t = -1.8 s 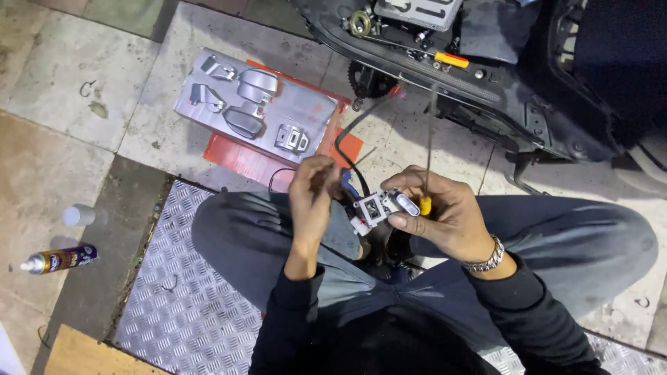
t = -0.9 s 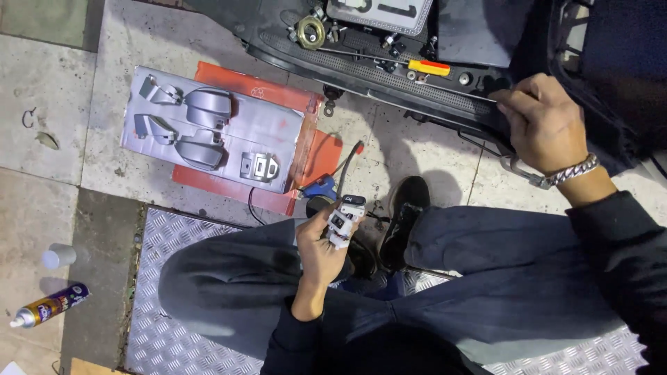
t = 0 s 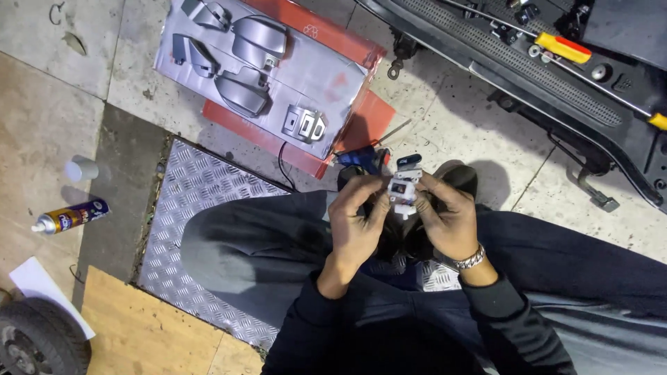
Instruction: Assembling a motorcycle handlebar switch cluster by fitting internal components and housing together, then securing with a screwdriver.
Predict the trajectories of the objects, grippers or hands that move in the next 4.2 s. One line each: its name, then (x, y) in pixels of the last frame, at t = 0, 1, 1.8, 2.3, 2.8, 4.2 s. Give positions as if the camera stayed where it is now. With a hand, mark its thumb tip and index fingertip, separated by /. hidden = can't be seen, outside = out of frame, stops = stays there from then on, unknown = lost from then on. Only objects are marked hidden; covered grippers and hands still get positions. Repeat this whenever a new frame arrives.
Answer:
white switch assembly with black cable: (403, 187) (440, 182) (437, 191) (441, 198) (440, 198) (447, 204)
left hand: (387, 187)/(391, 175) (351, 156)/(354, 126) (418, 214)/(425, 196) (422, 222)/(422, 201) (417, 221)/(416, 211) (423, 225)/(422, 199)
right hand: (413, 196)/(416, 180) (435, 193)/(448, 171) (423, 209)/(431, 186) (423, 212)/(424, 198) (421, 214)/(422, 197) (427, 217)/(434, 194)

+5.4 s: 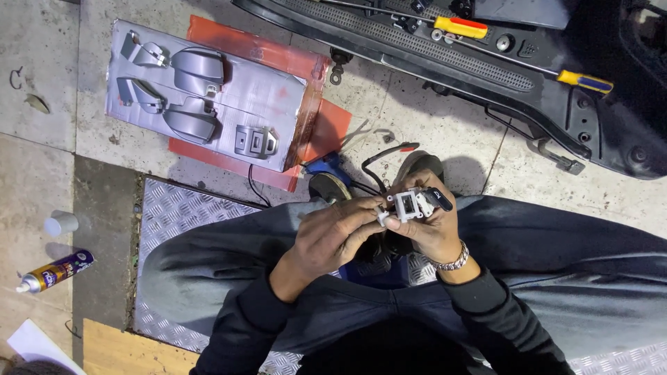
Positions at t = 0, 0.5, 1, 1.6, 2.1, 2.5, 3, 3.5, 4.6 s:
white switch assembly with black cable: (412, 205) (408, 197) (408, 196) (400, 198) (385, 188) (382, 195) (390, 216) (393, 232) (396, 243)
silver switch housing with cutouts: (255, 142) (255, 142) (255, 142) (255, 142) (255, 142) (258, 137) (342, 191) (350, 210) (351, 219)
left hand: (376, 220)/(372, 208) (374, 221)/(371, 209) (378, 217)/(373, 209) (370, 207)/(364, 192) (260, 156)/(225, 130) (263, 152)/(249, 117) (327, 199)/(324, 144) (336, 230)/(355, 181) (338, 246)/(353, 186)
right hand: (389, 219)/(408, 193) (389, 208)/(401, 187) (390, 207)/(400, 189) (377, 208)/(391, 181) (382, 193)/(377, 177) (381, 198)/(372, 187) (392, 212)/(386, 197) (390, 229)/(380, 213) (388, 237)/(379, 220)

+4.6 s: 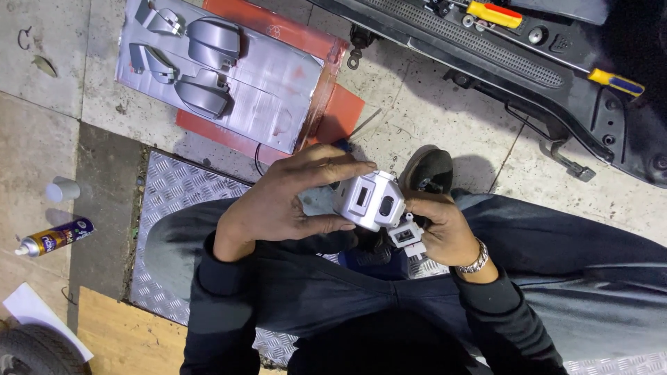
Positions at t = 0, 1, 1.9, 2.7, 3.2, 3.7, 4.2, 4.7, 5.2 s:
white switch assembly with black cable: (405, 234) (416, 226) (398, 217) (394, 192) (401, 197) (406, 211) (414, 229) (420, 235) (386, 202)
silver switch housing with cutouts: (372, 200) (378, 201) (377, 194) (396, 154) (405, 176) (408, 191) (427, 216) (439, 224) (422, 216)
left hand: (348, 232)/(369, 170) (367, 241)/(380, 172) (360, 224)/(377, 167) (380, 178)/(374, 133) (375, 207)/(375, 134) (375, 228)/(385, 157) (387, 216)/(405, 200) (390, 220)/(415, 198) (395, 250)/(405, 181)
right hand: (397, 228)/(389, 210) (403, 234)/(392, 219) (395, 223)/(378, 202) (393, 198)/(393, 163) (395, 209)/(402, 177) (396, 214)/(411, 191) (410, 202)/(410, 192) (413, 190)/(401, 196) (405, 230)/(392, 213)

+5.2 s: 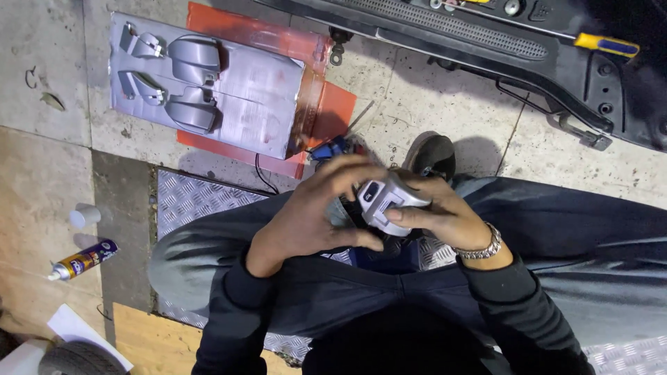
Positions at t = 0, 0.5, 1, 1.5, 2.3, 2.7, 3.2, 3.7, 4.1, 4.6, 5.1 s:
white switch assembly with black cable: (371, 193) (381, 177) (363, 162) (360, 156) (356, 167) (358, 169) (383, 173) (384, 200) (183, 109) (227, 45) (226, 48)
silver switch housing with cutouts: (391, 203) (395, 188) (381, 173) (378, 157) (376, 161) (382, 168) (404, 175) (428, 149) (438, 138) (432, 127) (432, 119)
left hand: (379, 240)/(382, 169) (367, 183)/(365, 157) (349, 170)/(345, 147) (354, 171)/(340, 147) (346, 176)/(347, 159) (349, 175)/(352, 158) (380, 200)/(372, 166) (368, 197)/(366, 173) (161, 86)/(167, 77) (217, 24)/(206, 32) (230, 45)/(208, 36)
right hand: (397, 219)/(384, 203) (394, 213)/(385, 187) (393, 190)/(396, 150) (397, 167)/(415, 152) (386, 179)/(406, 137) (379, 197)/(408, 129) (397, 195)/(408, 145) (445, 136)/(412, 146) (479, 130)/(427, 118) (479, 119)/(418, 130) (476, 110)/(419, 121)

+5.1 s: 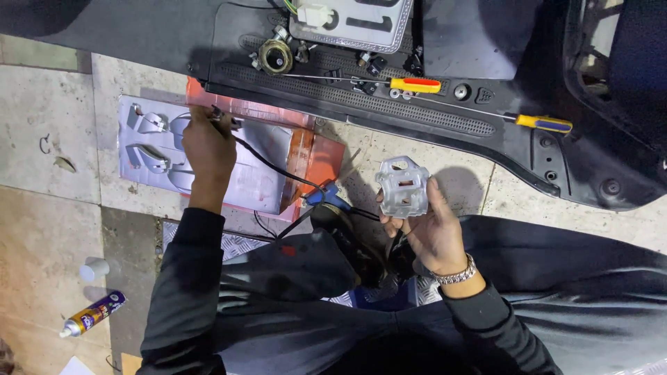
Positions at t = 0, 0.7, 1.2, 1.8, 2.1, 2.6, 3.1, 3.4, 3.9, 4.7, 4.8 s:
silver switch housing with cutouts: (402, 186) (420, 178) (424, 176) (425, 176) (427, 178) (427, 177) (427, 180) (429, 179) (428, 179) (432, 211) (429, 222)
left hand: (228, 118)/(208, 113) (408, 70)/(396, 59) (418, 67)/(408, 61) (418, 71)/(420, 60) (422, 69)/(438, 62) (428, 68)/(421, 52) (414, 67)/(400, 61) (411, 65)/(404, 59) (417, 68)/(402, 58) (401, 207)/(400, 188) (393, 216)/(391, 195)
right hand: (440, 180)/(392, 188) (453, 176)/(415, 164) (455, 175)/(420, 159) (457, 174)/(420, 158) (458, 176)/(420, 161) (460, 177)/(422, 163) (461, 181)/(424, 165) (463, 181)/(425, 167) (464, 181)/(425, 165) (465, 195)/(407, 203) (460, 209)/(411, 213)

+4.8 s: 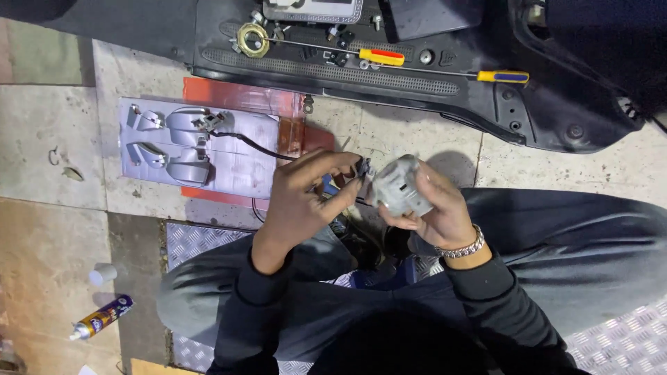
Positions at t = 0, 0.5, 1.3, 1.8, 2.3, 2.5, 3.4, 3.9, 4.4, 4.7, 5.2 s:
silver switch housing with cutouts: (401, 186) (376, 238) (379, 244) (379, 244) (381, 242) (373, 219) (371, 204) (366, 207) (378, 178) (394, 162) (411, 140)
small black switch button: (363, 167) (355, 226) (363, 246) (364, 246) (375, 235) (364, 211) (370, 200) (364, 204) (375, 175) (390, 160) (410, 136)
left hand: (362, 180)/(358, 160) (340, 232)/(346, 216) (346, 248)/(365, 234) (342, 239)/(345, 236) (354, 240)/(366, 226) (341, 240)/(358, 212) (357, 210)/(354, 194) (349, 204)/(346, 194) (370, 186)/(367, 181) (379, 174)/(368, 158) (328, 58)/(323, 65)
right hand: (428, 171)/(384, 180) (384, 249)/(380, 207) (387, 260)/(370, 212) (390, 262)/(373, 213) (394, 247)/(379, 215) (385, 213)/(374, 191) (373, 206)/(365, 210) (369, 209)/(366, 195) (381, 182)/(375, 177) (395, 166)/(388, 169) (413, 149)/(407, 143)

